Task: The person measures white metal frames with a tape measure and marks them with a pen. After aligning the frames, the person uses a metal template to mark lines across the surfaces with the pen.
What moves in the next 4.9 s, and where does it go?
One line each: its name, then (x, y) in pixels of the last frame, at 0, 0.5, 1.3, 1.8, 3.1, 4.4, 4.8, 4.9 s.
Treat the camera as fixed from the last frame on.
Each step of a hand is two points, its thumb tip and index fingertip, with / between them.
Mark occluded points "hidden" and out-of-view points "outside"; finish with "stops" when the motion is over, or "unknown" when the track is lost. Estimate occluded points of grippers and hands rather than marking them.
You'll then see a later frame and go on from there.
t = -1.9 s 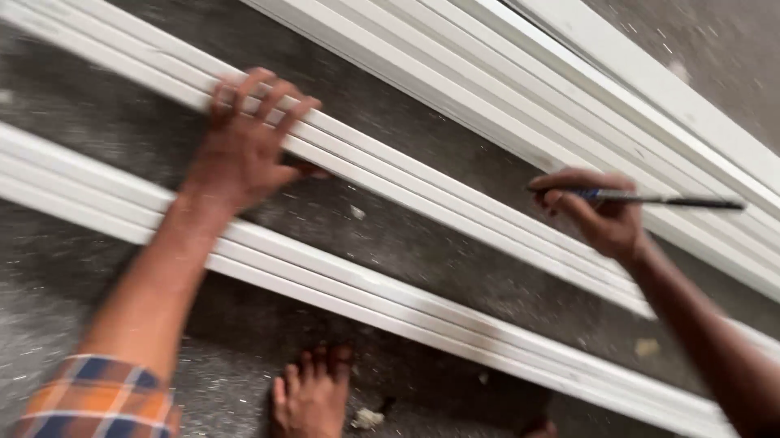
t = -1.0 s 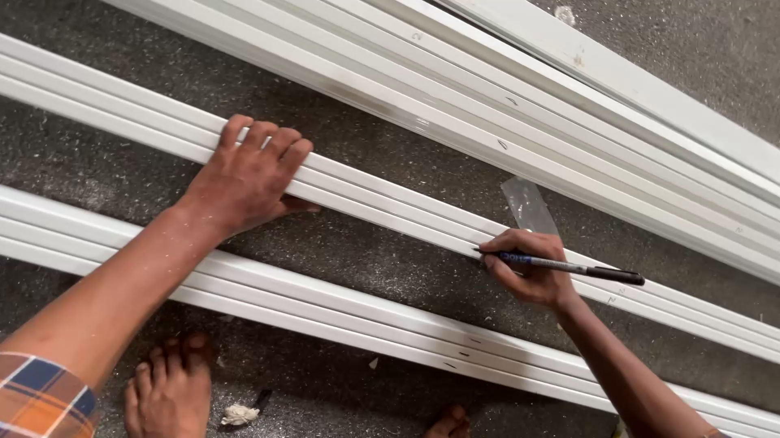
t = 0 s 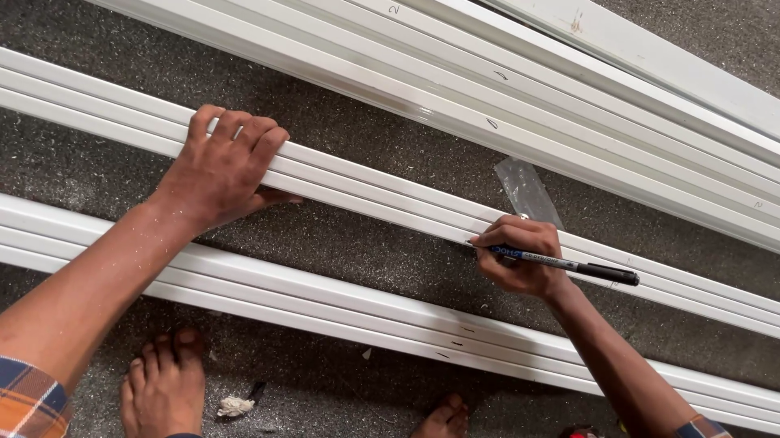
black marker pen: (556, 262) (573, 246) (575, 237) (592, 237) (529, 260) (531, 315) (554, 293) (565, 317)
slotted metal template: hidden hidden hidden hidden outside outside outside (474, 7)
left hand: (292, 207)/(280, 134) (294, 207)/(280, 135) (295, 206)/(282, 135) (294, 204)/(280, 132) (291, 221)/(277, 152) unknown
right hand: (481, 247)/(479, 242) (496, 233)/(495, 235) (498, 221)/(500, 219) (516, 210)/(509, 208) (498, 267)/(520, 222) (501, 276)/(527, 259) (535, 259)/(539, 252) (559, 262)/(554, 248)

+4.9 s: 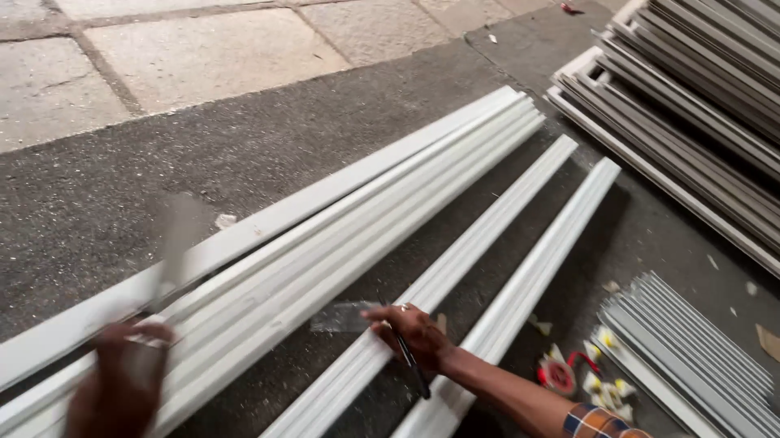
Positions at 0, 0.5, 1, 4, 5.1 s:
black marker pen: (408, 359) (487, 386) (505, 402) hidden hidden
slotted metal template: (156, 304) (461, 405) outside stops
bundle of three white metal frames: (478, 350) (478, 350) (478, 350) outside outside
left hand: (178, 364)/(159, 339) outside/(398, 404) outside unknown
right hand: (369, 340)/(365, 330) (458, 367)/(459, 334) (486, 386)/(496, 359) unknown

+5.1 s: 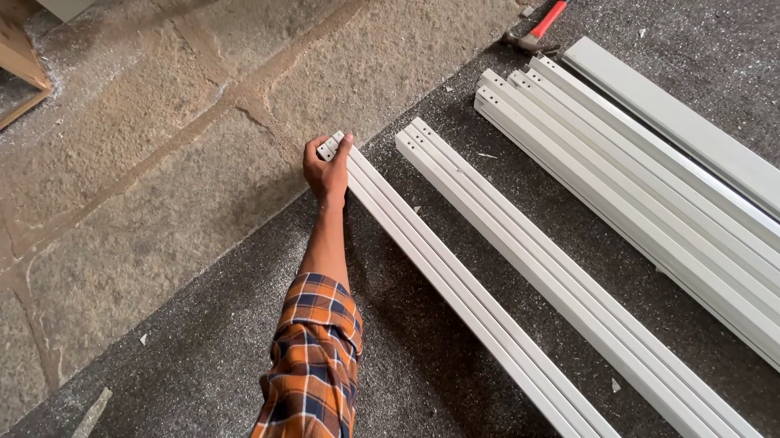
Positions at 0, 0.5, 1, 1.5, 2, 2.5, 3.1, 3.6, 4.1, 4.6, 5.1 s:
bundle of three white metal frames: (573, 411) (575, 415) outside outside stops
left hand: (348, 138)/(328, 144) (350, 139)/(333, 144) (377, 140)/(349, 143) outside/(717, 437) outside outside outside outside outside outside outside

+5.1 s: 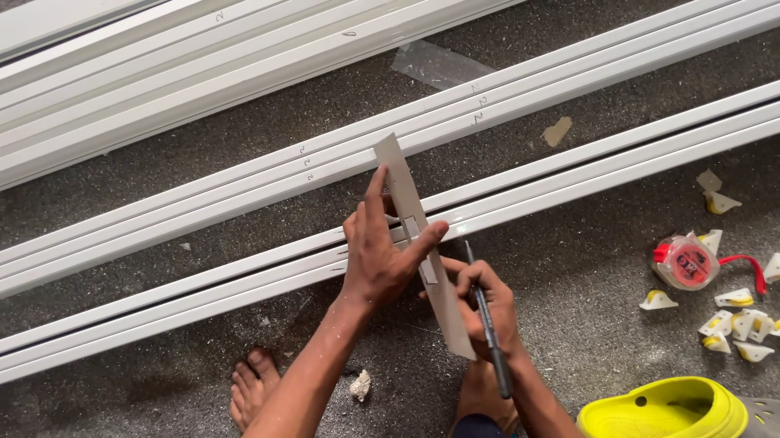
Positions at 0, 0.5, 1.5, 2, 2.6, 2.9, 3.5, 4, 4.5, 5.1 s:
black marker pen: (487, 322) (464, 335) (459, 343) (478, 336) (461, 341) (464, 335) stops
slotted metal template: (423, 247) (412, 247) (414, 233) (400, 232) (410, 241) (411, 243) (417, 239) stops
left hand: (436, 228)/(380, 163) (423, 212)/(383, 170) (430, 208)/(360, 155) (390, 196)/(391, 201) (407, 212)/(381, 187) (405, 217)/(384, 194) (406, 216)/(387, 188) (415, 203)/(378, 154) (405, 201)/(373, 157) (407, 202)/(375, 158)
right hand: (447, 294)/(461, 295) (420, 309)/(456, 295) (432, 309)/(458, 312) (439, 304)/(464, 305) (438, 293)/(450, 302) stops

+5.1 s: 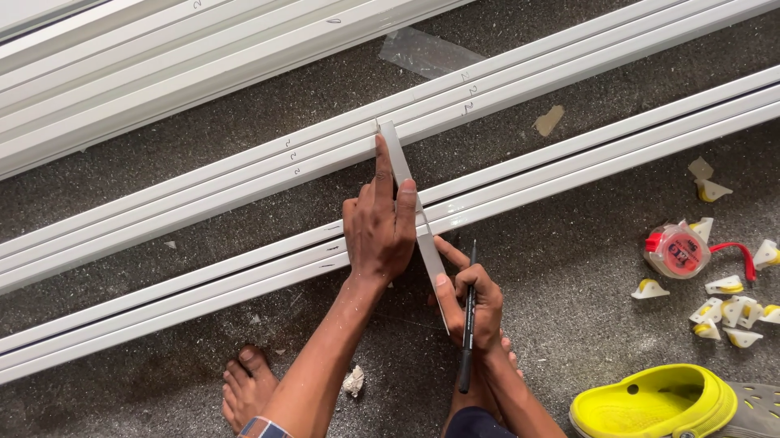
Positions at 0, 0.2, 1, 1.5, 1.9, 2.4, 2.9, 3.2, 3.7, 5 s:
black marker pen: (469, 320) (469, 320) (469, 319) (469, 319) (483, 315) (523, 260) (505, 228) (487, 221) (481, 221) (490, 229)
right hand: (441, 279)/(458, 292) (441, 279)/(458, 293) (438, 280)/(457, 293) (439, 278)/(457, 290) (452, 275)/(466, 280) (485, 217)/(481, 190) (457, 199)/(444, 183) (440, 196)/(430, 183) (432, 199)/(425, 185) (439, 211)/(432, 192)

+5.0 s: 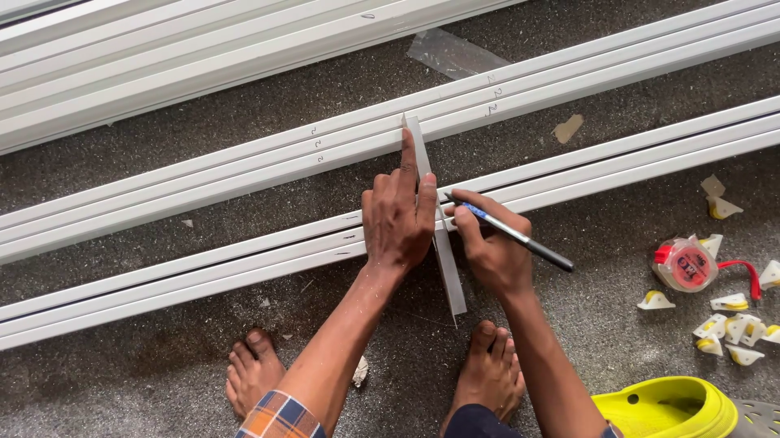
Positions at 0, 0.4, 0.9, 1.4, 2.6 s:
black marker pen: (511, 232) (500, 225) (521, 272) (485, 325) (607, 390)
slotted metal template: (436, 217) (437, 217) (439, 218) (454, 224) (629, 238)
left hand: (430, 179)/(399, 131) (430, 178)/(400, 130) (432, 179)/(401, 131) (436, 196)/(398, 142) (445, 191)/(417, 132)
right hand: (461, 210)/(455, 192) (453, 204)/(449, 186) (470, 254)/(463, 239) (457, 294)/(478, 280) (585, 325)/(621, 338)

